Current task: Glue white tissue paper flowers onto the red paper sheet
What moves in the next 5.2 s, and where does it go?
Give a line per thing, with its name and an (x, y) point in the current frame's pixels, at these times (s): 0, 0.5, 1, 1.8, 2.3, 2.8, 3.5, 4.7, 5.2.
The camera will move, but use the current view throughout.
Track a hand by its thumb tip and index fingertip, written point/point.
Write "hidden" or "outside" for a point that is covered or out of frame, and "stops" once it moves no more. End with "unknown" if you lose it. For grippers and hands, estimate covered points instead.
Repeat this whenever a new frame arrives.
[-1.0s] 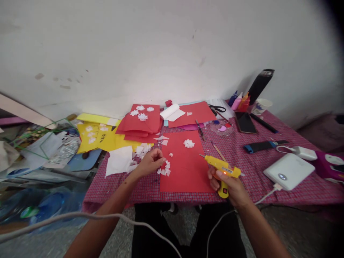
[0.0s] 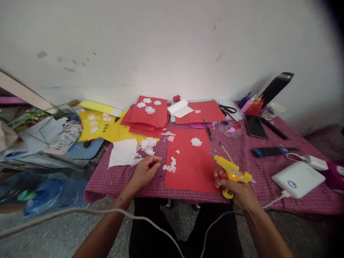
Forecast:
yellow hot glue gun: (231, 169) (232, 170) (232, 169) (233, 169) (233, 169) (232, 169) (233, 169) (196, 167) (190, 163)
small white tissue petal: hidden hidden hidden hidden (172, 160) (172, 160) hidden (170, 149) (170, 150)
left hand: (158, 163)/(161, 161) (171, 158)/(169, 162) (173, 157)/(171, 163) (172, 158)/(173, 162) (169, 157)/(171, 160) (170, 162)/(172, 162) (169, 160)/(170, 162) (169, 151)/(171, 151) (169, 152)/(171, 152)
right hand: (220, 180)/(221, 174) (221, 178)/(221, 174) (222, 178)/(221, 173) (222, 178)/(221, 174) (222, 178)/(221, 174) (222, 178)/(221, 174) (223, 178)/(221, 174) (193, 179)/(191, 176) (188, 168)/(190, 173)

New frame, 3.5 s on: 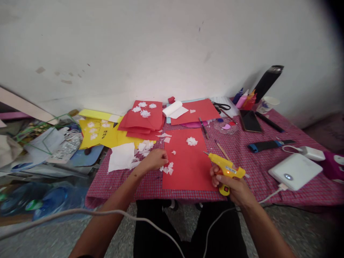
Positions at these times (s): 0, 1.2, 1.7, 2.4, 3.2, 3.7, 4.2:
yellow hot glue gun: (226, 166) (190, 166) (184, 163) (180, 158) (180, 158) (180, 157) (183, 157)
left hand: (166, 161)/(166, 163) (165, 153)/(167, 152) (165, 153)/(167, 154) stops
right hand: (217, 175)/(216, 172) (187, 178)/(186, 176) (182, 168)/(185, 173) (178, 162)/(176, 161) (178, 162)/(174, 156) (179, 162)/(174, 154) (182, 162)/(176, 155)

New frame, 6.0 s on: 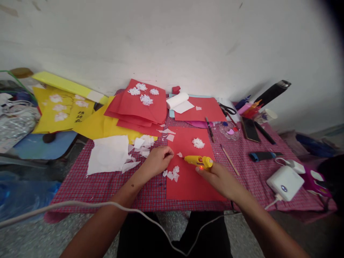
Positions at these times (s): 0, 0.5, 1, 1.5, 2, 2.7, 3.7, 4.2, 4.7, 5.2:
yellow hot glue gun: (199, 161) (200, 161) (203, 162) (222, 171) (222, 174) stops
left hand: (170, 156)/(172, 157) (170, 155)/(173, 158) (170, 156)/(172, 158) (172, 156)/(173, 157) (176, 156)/(176, 159) (174, 157)/(175, 159) (174, 157)/(174, 162) (166, 164)/(169, 165) (165, 175)/(167, 174) (160, 174)/(162, 178)
right hand: (198, 167)/(189, 159) (198, 168)/(190, 158) (201, 169)/(193, 158) (218, 176)/(212, 184) (219, 180)/(215, 187) (217, 181)/(213, 185) (216, 181)/(211, 184) (217, 182)/(213, 185) stops

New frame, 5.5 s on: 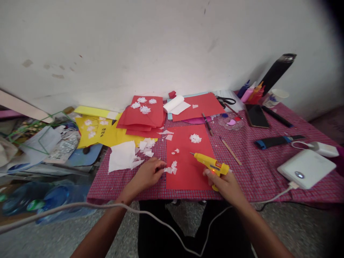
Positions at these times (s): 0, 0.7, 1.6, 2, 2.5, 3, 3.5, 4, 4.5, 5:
small white tissue petal: (166, 170) (160, 169) (161, 169) (161, 165) (165, 161) (175, 152) (176, 151) (176, 151) stops
left hand: (162, 170)/(166, 169) (157, 169)/(158, 172) (161, 168)/(162, 172) (162, 166)/(160, 166) (165, 160)/(163, 162) (173, 153)/(172, 156) (174, 152)/(174, 155) (175, 156)/(176, 158) (174, 158)/(175, 160) (174, 158)/(174, 153)
right hand: (206, 170)/(208, 176) (206, 170)/(208, 178) (206, 171)/(209, 180) (205, 171)/(208, 178) (207, 171)/(207, 175) (206, 170)/(204, 171) stops

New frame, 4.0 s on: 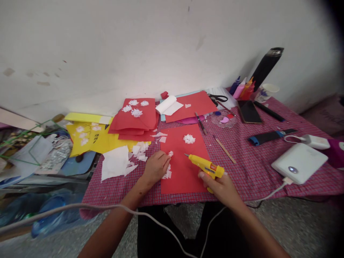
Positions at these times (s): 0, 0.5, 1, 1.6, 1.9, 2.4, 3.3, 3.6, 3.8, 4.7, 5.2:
yellow hot glue gun: (207, 167) (207, 167) (207, 168) (209, 167) (209, 167) (210, 166) (208, 168) (208, 169) (209, 168) (214, 168) (197, 174)
left hand: (169, 159)/(170, 161) (168, 161)/(169, 163) (168, 161)/(168, 156) (166, 157)/(166, 161) (168, 159)/(167, 164) (168, 158)/(167, 163) (163, 167)/(164, 170) (171, 168)/(175, 167) (169, 170)/(171, 172) (170, 163)/(171, 164) (184, 196)/(188, 189)
right hand: (200, 173)/(198, 171) (200, 173)/(198, 172) (200, 172)/(198, 171) (201, 173)/(198, 171) (201, 173)/(199, 171) (201, 173)/(199, 172) (200, 173)/(197, 171) (200, 173)/(197, 172) (200, 173)/(197, 171) (202, 173)/(198, 173) (194, 179)/(194, 174)

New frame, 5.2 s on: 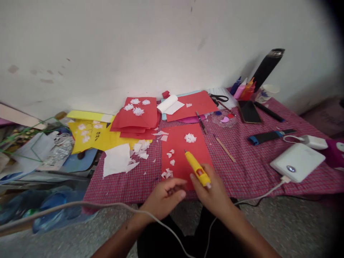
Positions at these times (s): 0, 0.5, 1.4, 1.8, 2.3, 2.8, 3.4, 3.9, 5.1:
yellow hot glue gun: (198, 170) (165, 192) (215, 129) (217, 130) (207, 134) stops
small white tissue petal: (173, 162) (173, 162) (173, 162) (173, 162) (173, 162) (172, 162) (170, 163) (168, 168) (175, 168)
left hand: (185, 192)/(189, 185) (180, 211)/(180, 191) (161, 185)/(164, 180) (163, 186)/(167, 182) (159, 184)/(163, 181) (158, 163)/(163, 161) (168, 170)/(168, 165) (168, 169)/(168, 169) (167, 171)/(170, 169)
right hand: (195, 176)/(195, 172) (180, 206)/(173, 181) (216, 132)/(219, 132) (217, 131)/(220, 136) (209, 139)/(209, 141) (173, 163)/(171, 163) (170, 163)/(174, 164) (169, 174)/(169, 168) (177, 167)/(177, 169)

